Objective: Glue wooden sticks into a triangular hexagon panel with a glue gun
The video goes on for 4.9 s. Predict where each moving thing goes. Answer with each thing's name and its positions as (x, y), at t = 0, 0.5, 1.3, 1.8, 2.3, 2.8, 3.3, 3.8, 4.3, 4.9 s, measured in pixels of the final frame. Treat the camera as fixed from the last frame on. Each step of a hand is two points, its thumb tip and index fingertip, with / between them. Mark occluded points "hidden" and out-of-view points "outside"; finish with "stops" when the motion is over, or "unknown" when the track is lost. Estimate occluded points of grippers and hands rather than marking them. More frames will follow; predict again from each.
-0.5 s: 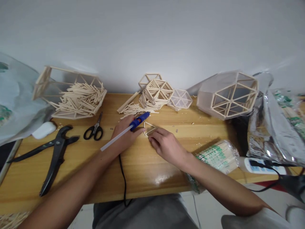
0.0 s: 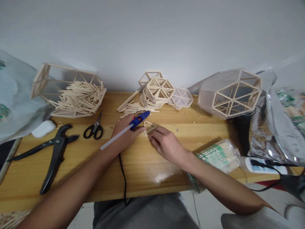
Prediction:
blue hot glue gun: (139, 120) (139, 120) (138, 120) (136, 120) (124, 119) (124, 118) (124, 118) (123, 119) (125, 121) (126, 121)
left hand: (144, 127)/(137, 125) (144, 127)/(137, 125) (144, 127)/(137, 125) (141, 123)/(134, 125) (132, 120)/(130, 121) (132, 119)/(129, 119) (131, 119)/(129, 120) (131, 121)/(128, 126) (130, 122)/(128, 131) (131, 122)/(127, 132)
right hand: (151, 136)/(148, 140) (151, 136)/(148, 139) (151, 136)/(149, 140) (151, 135)/(150, 137) (152, 118)/(149, 119) (152, 117)/(150, 117) (155, 117)/(151, 117) (158, 118)/(156, 119) (155, 120)/(153, 121) (154, 121)/(152, 122)

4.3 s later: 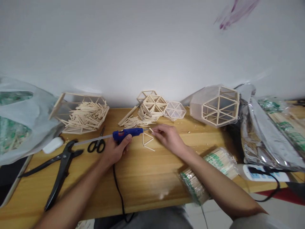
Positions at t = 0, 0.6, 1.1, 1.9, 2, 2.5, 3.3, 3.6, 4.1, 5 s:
blue hot glue gun: (125, 134) (126, 135) (126, 134) (130, 137) (129, 136) (130, 134) (140, 133) stops
short wooden stick: (152, 131) (152, 132) (151, 132) (154, 129) (156, 126) (157, 142) (156, 142) (155, 143) stops
left hand: (130, 135)/(128, 143) (131, 135)/(127, 145) (131, 135)/(127, 146) (134, 138)/(129, 145) (133, 137)/(128, 144) (136, 139)/(133, 136) (144, 141)/(142, 134) (144, 141)/(141, 134) (147, 139)/(144, 131) (147, 140)/(143, 133)
right hand: (152, 132)/(151, 133) (152, 133)/(150, 134) (152, 133)/(150, 134) (154, 130)/(152, 131) (157, 127)/(154, 128) (162, 146)/(159, 148) (160, 145)/(158, 146) (160, 146)/(155, 148) (156, 150)/(153, 149) (156, 149)/(153, 148)

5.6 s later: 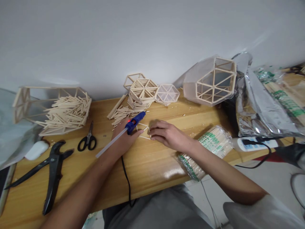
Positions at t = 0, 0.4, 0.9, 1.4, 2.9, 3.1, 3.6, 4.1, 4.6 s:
blue hot glue gun: (134, 123) (134, 123) (133, 123) (129, 123) (132, 142) (131, 142) (117, 133) (130, 128) (130, 127)
left hand: (141, 129)/(135, 123) (141, 129)/(135, 123) (140, 129)/(135, 122) (137, 128)/(133, 125) (136, 143)/(132, 147) (137, 142)/(132, 148) (127, 137)/(122, 139) (139, 137)/(130, 125) (140, 135)/(132, 127)

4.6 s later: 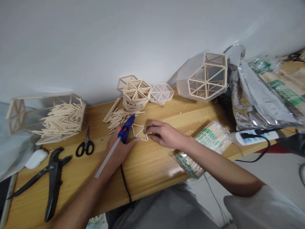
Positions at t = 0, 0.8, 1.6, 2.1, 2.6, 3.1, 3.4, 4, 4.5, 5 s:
right hand: (149, 135)/(145, 137) (148, 139)/(143, 140) (146, 142)/(145, 145) (147, 142)/(145, 145) (147, 142)/(145, 145) (147, 135)/(144, 137) (147, 135)/(144, 137) (147, 135)/(144, 137) (146, 137)/(144, 139) (146, 137)/(144, 139)

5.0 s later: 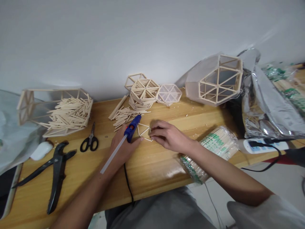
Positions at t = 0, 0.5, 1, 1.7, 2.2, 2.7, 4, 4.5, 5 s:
blue hot glue gun: (132, 128) (133, 128) (133, 128) (111, 127) (111, 125) (111, 125) (112, 127) (113, 127) (106, 130)
left hand: (141, 136)/(134, 125) (140, 136)/(134, 125) (141, 136)/(134, 129) (119, 127)/(119, 129) (117, 126)/(119, 126) (115, 126)/(119, 131) (114, 127)/(118, 136) (115, 127)/(118, 136) (113, 133)/(113, 141)
right hand: (152, 137)/(149, 139) (151, 137)/(149, 139) (151, 137)/(147, 136) (143, 122)/(136, 121) (143, 118)/(140, 118) (149, 120)/(141, 120) (143, 120)/(142, 121) (143, 120)/(142, 122) (146, 115)/(144, 114)

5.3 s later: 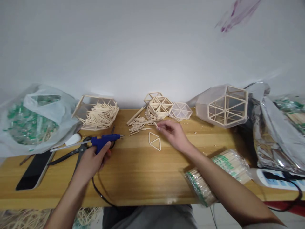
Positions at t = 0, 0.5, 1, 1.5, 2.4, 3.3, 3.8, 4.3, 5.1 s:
short wooden stick: (157, 125) (156, 126) (154, 130) (153, 136) (147, 146) (150, 149) stops
left hand: (113, 142)/(109, 155) (106, 143)/(96, 156) (107, 139)/(98, 151) (153, 142)/(151, 139) (144, 151)/(146, 151) (146, 161)/(153, 157) (147, 161)/(153, 155) (149, 160)/(153, 155) (148, 159)/(153, 153)
right hand: (157, 128)/(156, 127) (156, 129)/(155, 128) (153, 133)/(154, 132) (151, 140)/(153, 137) (155, 138)/(154, 134) (154, 146)/(151, 134) stops

